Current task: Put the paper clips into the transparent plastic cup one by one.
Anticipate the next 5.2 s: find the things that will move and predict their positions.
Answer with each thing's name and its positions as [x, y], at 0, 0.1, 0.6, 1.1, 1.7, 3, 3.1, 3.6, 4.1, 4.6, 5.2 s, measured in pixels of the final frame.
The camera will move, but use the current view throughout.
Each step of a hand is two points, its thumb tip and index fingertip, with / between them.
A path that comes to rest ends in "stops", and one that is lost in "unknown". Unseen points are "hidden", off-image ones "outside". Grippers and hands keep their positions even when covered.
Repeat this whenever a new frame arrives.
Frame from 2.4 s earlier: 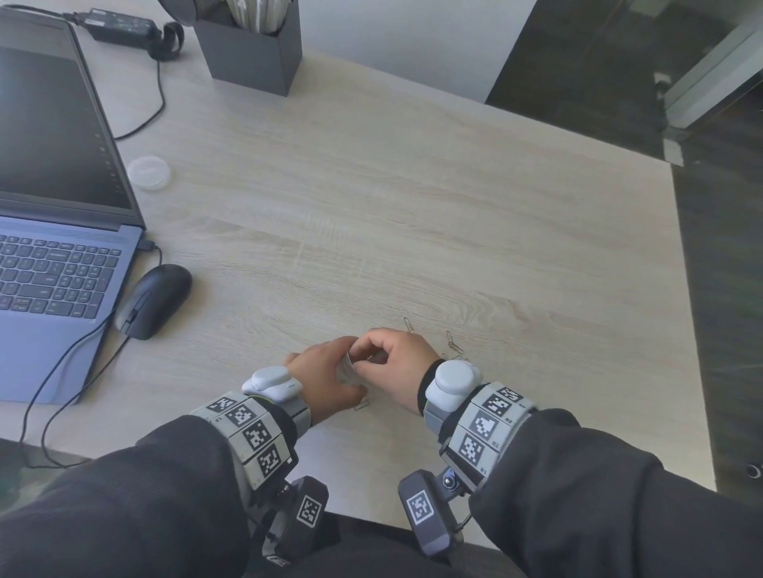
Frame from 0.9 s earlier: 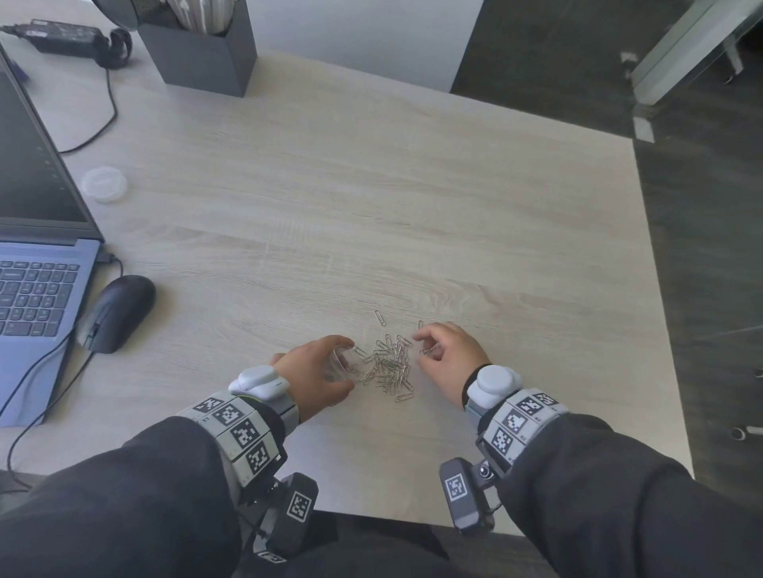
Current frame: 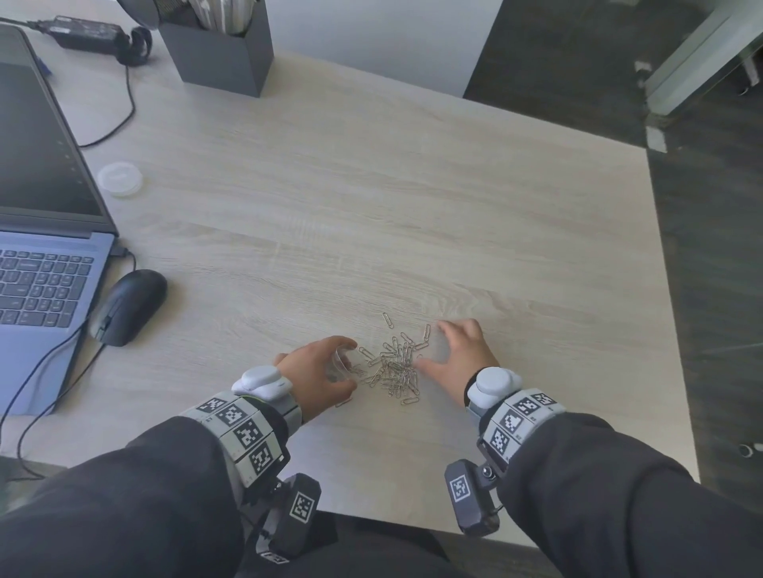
small transparent plastic bag: [341, 367] [341, 368] [339, 368] [337, 368] [328, 372] [303, 364] [306, 365] [327, 360] [333, 355] [313, 360] [326, 357]
bunch of metal paper clips: [398, 364] [398, 361] [388, 361] [392, 368] hidden hidden hidden [404, 380] [395, 373] [383, 378] [370, 385]
left hand: [352, 377]/[354, 342] [352, 378]/[354, 343] [351, 378]/[352, 343] [345, 378]/[349, 342] [347, 387]/[347, 360] [326, 376]/[316, 353] [326, 377]/[315, 353] [346, 371]/[337, 348] [354, 365]/[342, 345] [332, 368]/[322, 347] [342, 367]/[333, 347]
right hand: [414, 360]/[437, 322] [398, 377]/[423, 325] [392, 372]/[393, 357] [404, 367]/[401, 363] [338, 368]/[330, 367] [337, 398]/[337, 375] [346, 387]/[346, 380] [408, 353]/[401, 330] [391, 388]/[381, 365] [357, 379]/[351, 377] [379, 385]/[367, 379]

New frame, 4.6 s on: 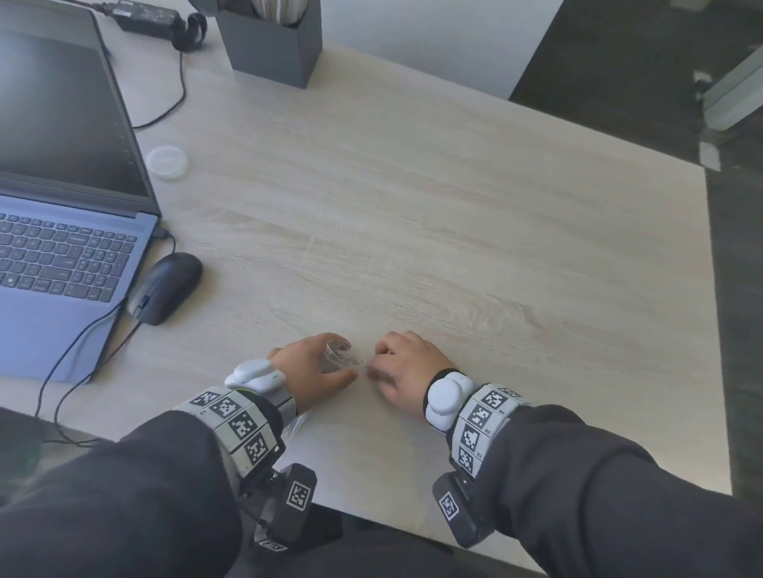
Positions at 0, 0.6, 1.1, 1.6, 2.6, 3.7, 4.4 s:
small transparent plastic bag: [337, 358] [351, 356] [360, 359] [375, 364] [395, 381] [374, 376] [384, 377]
bunch of metal paper clips: [406, 384] [392, 389] [427, 388] [433, 389] [432, 400] [422, 396] [449, 402]
left hand: [357, 369]/[347, 345] [367, 368]/[358, 346] [374, 370]/[367, 349] [393, 376]/[385, 352] [405, 400]/[405, 366] [383, 391]/[382, 361] [395, 393]/[394, 363]
right hand: [380, 381]/[374, 378] [402, 390]/[389, 382] [436, 387]/[425, 379] [437, 416]/[423, 367] [430, 380]/[421, 377] [426, 406]/[416, 383] [452, 384]/[447, 384]

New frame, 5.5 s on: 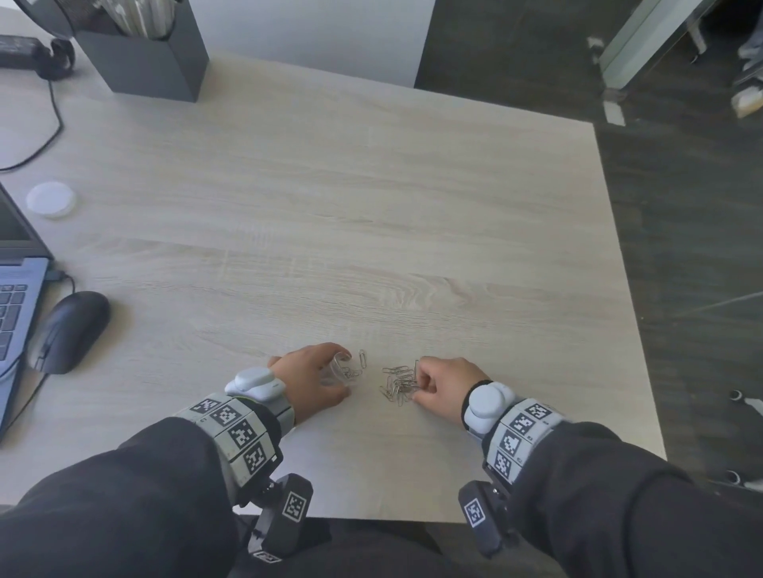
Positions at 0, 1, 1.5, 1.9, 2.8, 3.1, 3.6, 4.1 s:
bunch of metal paper clips: [399, 384] [391, 384] [391, 382] [381, 383] [399, 380] [392, 381] [390, 379] [383, 370]
right hand: [416, 394]/[423, 387] [400, 383]/[396, 373] [406, 379]/[399, 377] [373, 369]/[366, 370] [407, 398]/[410, 375] [419, 374]/[412, 370] [400, 373]/[399, 355] [386, 377]/[388, 366]

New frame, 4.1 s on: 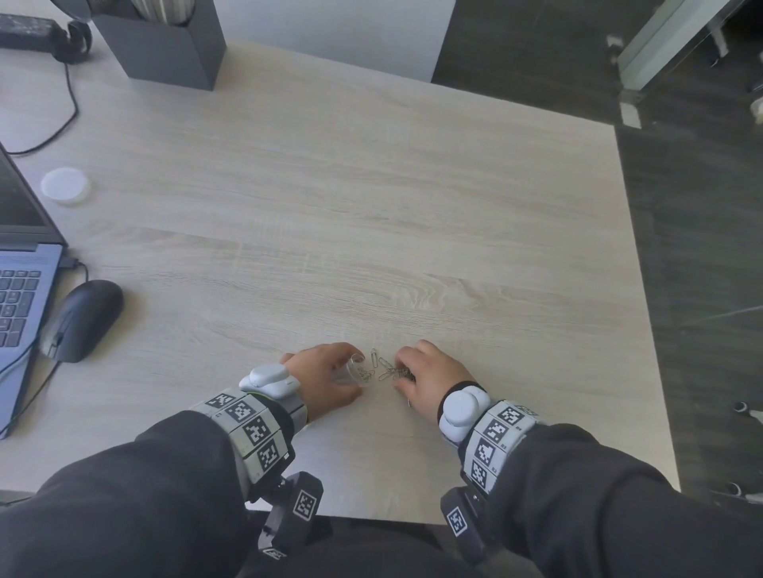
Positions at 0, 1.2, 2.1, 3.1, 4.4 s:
small transparent plastic bag: [354, 372] [339, 374] stops
bunch of metal paper clips: [393, 371] [361, 364] [399, 371] [317, 426] [308, 424]
left hand: [361, 386]/[362, 360] [356, 383]/[352, 371] [361, 382]/[357, 354] [345, 386]/[351, 359] [338, 385]/[335, 369]
right hand: [397, 378]/[399, 367] [355, 372]/[351, 363] [403, 392]/[416, 370] [363, 383]/[358, 391] [408, 368]/[413, 357]

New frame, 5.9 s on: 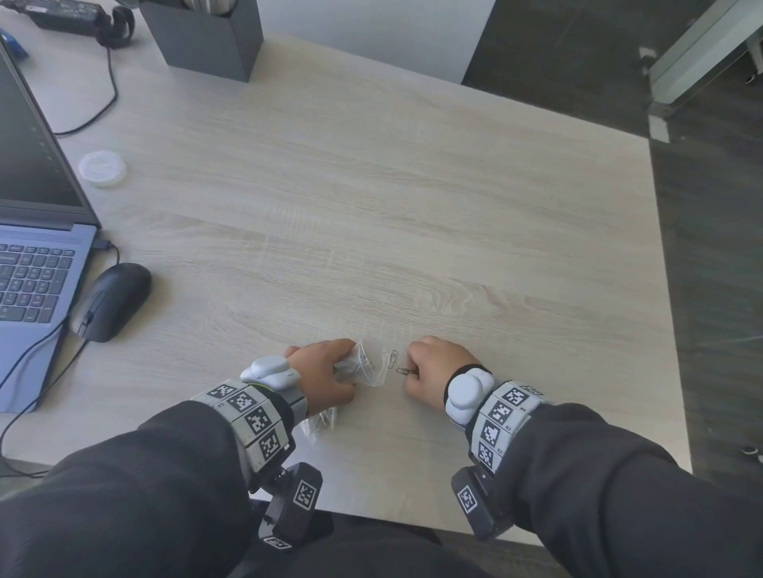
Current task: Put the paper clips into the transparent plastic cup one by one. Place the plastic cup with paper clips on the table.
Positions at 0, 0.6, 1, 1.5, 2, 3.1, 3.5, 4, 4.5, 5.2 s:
small transparent plastic bag: [355, 368] [352, 369] [346, 363] [345, 364] [357, 367] [373, 366] [374, 363] [367, 369] [370, 355] [381, 337]
bunch of metal paper clips: [322, 421] [324, 418] [319, 418] [316, 419] [323, 419] [339, 420] [340, 417] [364, 383] [366, 366] [378, 348]
left hand: [349, 383]/[348, 369] [354, 381]/[349, 369] [342, 381]/[342, 365] [339, 381]/[340, 365] [352, 382]/[350, 367] [370, 384]/[366, 368] [374, 383]/[372, 365] [379, 323]/[383, 326] [388, 316]/[384, 319] [403, 299]/[398, 304]
right hand: [415, 371]/[415, 371] [367, 359]/[369, 359] [415, 368]/[410, 358] [404, 364]/[398, 365] [418, 365]/[418, 364] [426, 388]/[424, 386] [397, 353]/[396, 356] [393, 354]/[406, 360] [396, 337]/[401, 311] [403, 306]/[409, 309]

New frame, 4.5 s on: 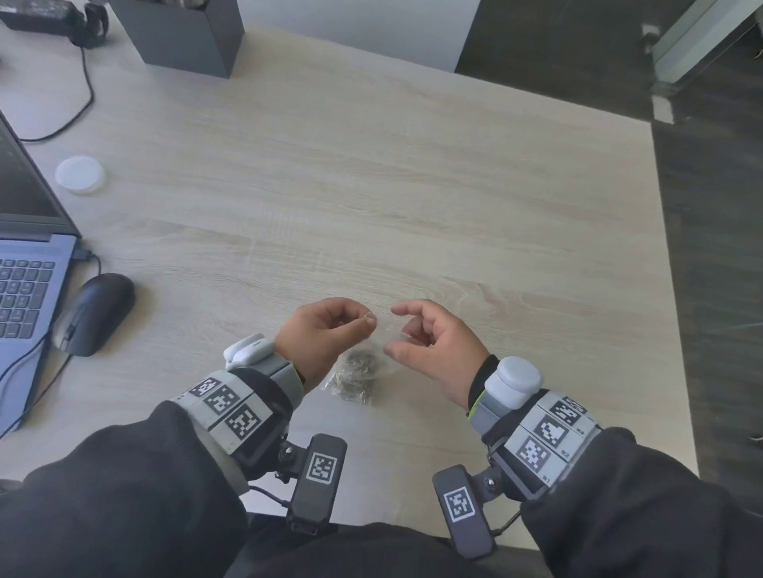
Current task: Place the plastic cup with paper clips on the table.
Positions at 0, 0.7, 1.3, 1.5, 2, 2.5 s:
small transparent plastic bag: [358, 364] [370, 344] [385, 337] [387, 338] [409, 334] [443, 342]
bunch of metal paper clips: [354, 375] [366, 356] [374, 349] [373, 351] [386, 352] hidden
left hand: [376, 322]/[372, 325] [392, 304]/[387, 310] [405, 291]/[401, 296] [402, 292]/[400, 296] [425, 290]/[427, 297] [446, 306]/[445, 311]
right hand: [385, 344]/[390, 316] [392, 310]/[398, 314] [425, 310]/[430, 317] [427, 308]/[432, 324] [449, 326]/[456, 338] [465, 346]/[472, 361]

